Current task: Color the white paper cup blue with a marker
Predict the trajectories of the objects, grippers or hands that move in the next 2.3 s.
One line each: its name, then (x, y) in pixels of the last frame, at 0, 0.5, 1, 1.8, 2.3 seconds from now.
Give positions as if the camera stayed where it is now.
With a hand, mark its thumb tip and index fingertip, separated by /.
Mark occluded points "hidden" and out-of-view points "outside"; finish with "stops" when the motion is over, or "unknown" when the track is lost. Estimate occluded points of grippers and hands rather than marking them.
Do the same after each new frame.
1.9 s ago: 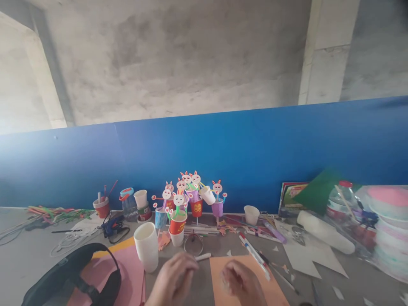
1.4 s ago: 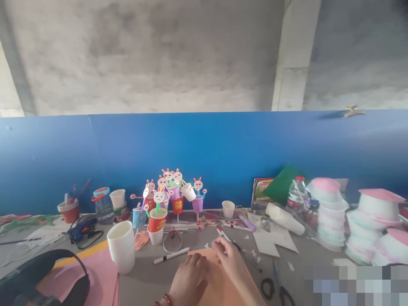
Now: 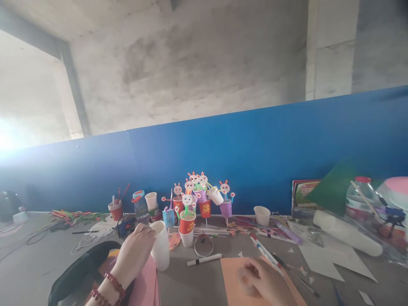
white paper cup: (158, 235) (158, 235) (180, 232) (229, 284) (226, 284)
left hand: (149, 239)/(154, 243) (148, 234)/(151, 240) (171, 236)/(176, 237) (229, 295)/(220, 257) (217, 268)/(227, 264)

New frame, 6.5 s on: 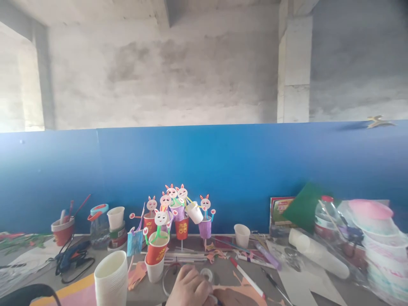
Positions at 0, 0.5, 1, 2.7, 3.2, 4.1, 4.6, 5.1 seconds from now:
blue marker with white barrel: hidden (213, 303) (208, 302) (240, 273) outside (223, 289) outside outside
white marker cap: hidden hidden (200, 298) hidden hidden (196, 282) stops
left hand: (208, 290)/(208, 295) (204, 291)/(204, 301) (202, 276)/(191, 304) (169, 257)/(165, 279) (188, 292)/(193, 286) outside (178, 305)/outside (179, 302)/outside

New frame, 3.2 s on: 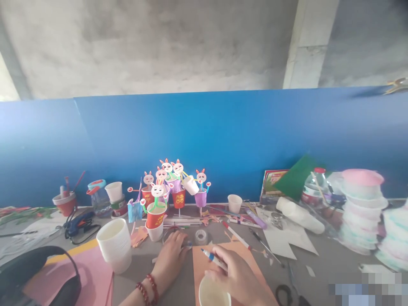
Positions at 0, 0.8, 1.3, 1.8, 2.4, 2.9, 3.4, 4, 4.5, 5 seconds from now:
white paper cup: (214, 294) (192, 281) (177, 271) (180, 269) (180, 270) (178, 267) (178, 265) (179, 269) (178, 270) (176, 266)
blue marker with white barrel: (215, 260) (215, 245) (203, 265) (202, 258) (201, 258) (196, 274) (192, 290) (200, 258) (199, 263) (190, 283)
left hand: (185, 248)/(190, 243) (189, 280)/(199, 267) (176, 258)/(188, 261) (176, 255)/(190, 267) (179, 255)/(191, 268) (177, 254)/(189, 264) (174, 253)/(185, 266) (177, 253)/(189, 273) (177, 254)/(189, 269) (174, 252)/(185, 264)
right hand: (213, 274)/(216, 269) (215, 249)/(210, 237) (206, 264)/(204, 261) (208, 262)/(199, 262) (209, 262)/(199, 260) (205, 275)/(193, 276) (200, 288)/(189, 293) (209, 262)/(200, 261) (207, 265)/(197, 266) (197, 282)/(188, 288)

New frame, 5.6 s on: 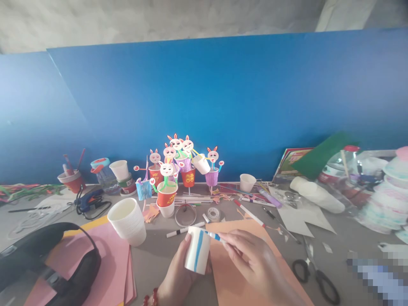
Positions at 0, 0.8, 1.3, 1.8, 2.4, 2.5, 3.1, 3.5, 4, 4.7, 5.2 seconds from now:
blue marker with white barrel: (220, 238) (213, 255) (213, 258) (209, 275) (220, 239) (220, 239) (213, 249) (206, 273) (219, 240) (215, 244) (208, 261)
left hand: (192, 231)/(206, 246) (191, 229)/(201, 238) (191, 229)/(201, 239) (189, 229)/(200, 243) (192, 231)/(203, 251) (192, 230)/(204, 250) (190, 229)/(199, 241) (187, 228)/(197, 241) (189, 229)/(202, 248) (191, 230)/(202, 246) (186, 228)/(196, 236)
right hand: (230, 241)/(218, 241) (223, 256)/(210, 258) (223, 261)/(210, 261) (220, 271)/(210, 278) (230, 244)/(218, 241) (231, 244)/(218, 241) (224, 252)/(212, 252) (215, 272)/(204, 278) (231, 244)/(218, 241) (228, 249)/(215, 248) (220, 264)/(207, 266)

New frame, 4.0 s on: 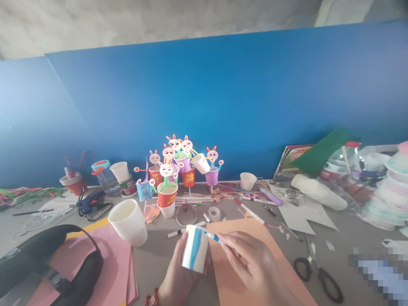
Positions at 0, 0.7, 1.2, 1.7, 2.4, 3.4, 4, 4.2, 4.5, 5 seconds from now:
blue marker with white barrel: (219, 240) (215, 244) (208, 261) (211, 256) (209, 260) (209, 261) (219, 244) stops
left hand: (189, 229)/(202, 248) (191, 229)/(202, 246) (186, 228)/(196, 236) (188, 229)/(199, 238) (188, 230)/(197, 240) (187, 229)/(197, 235) (186, 229)/(201, 242) (190, 230)/(202, 246) (191, 231)/(207, 253) (191, 231)/(208, 256)
right hand: (231, 243)/(218, 240) (228, 248)/(215, 248) (220, 264)/(208, 266) (224, 259)/(210, 256) (222, 262)/(208, 261) (222, 262)/(210, 263) (229, 249)/(218, 246) (229, 245)/(219, 244) (229, 244)/(218, 242) (228, 245)/(219, 246)

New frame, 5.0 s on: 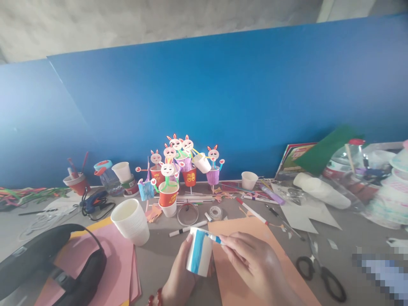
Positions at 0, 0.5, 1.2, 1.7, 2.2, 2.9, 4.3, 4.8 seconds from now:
blue marker with white barrel: (221, 241) (215, 252) (220, 247) (218, 249) (211, 270) (221, 241) (214, 260) (220, 241)
left hand: (192, 230)/(210, 255) (191, 230)/(203, 245) (192, 231)/(202, 245) (192, 231)/(204, 249) (189, 229)/(199, 242) (191, 229)/(209, 257) (189, 228)/(201, 245) (191, 229)/(208, 252)
right hand: (229, 244)/(220, 245) (224, 253)/(214, 254) (229, 251)/(219, 251) (228, 251)/(216, 250) (219, 268)/(211, 274) (232, 244)/(221, 244) (224, 259)/(213, 259) (231, 244)/(220, 243)

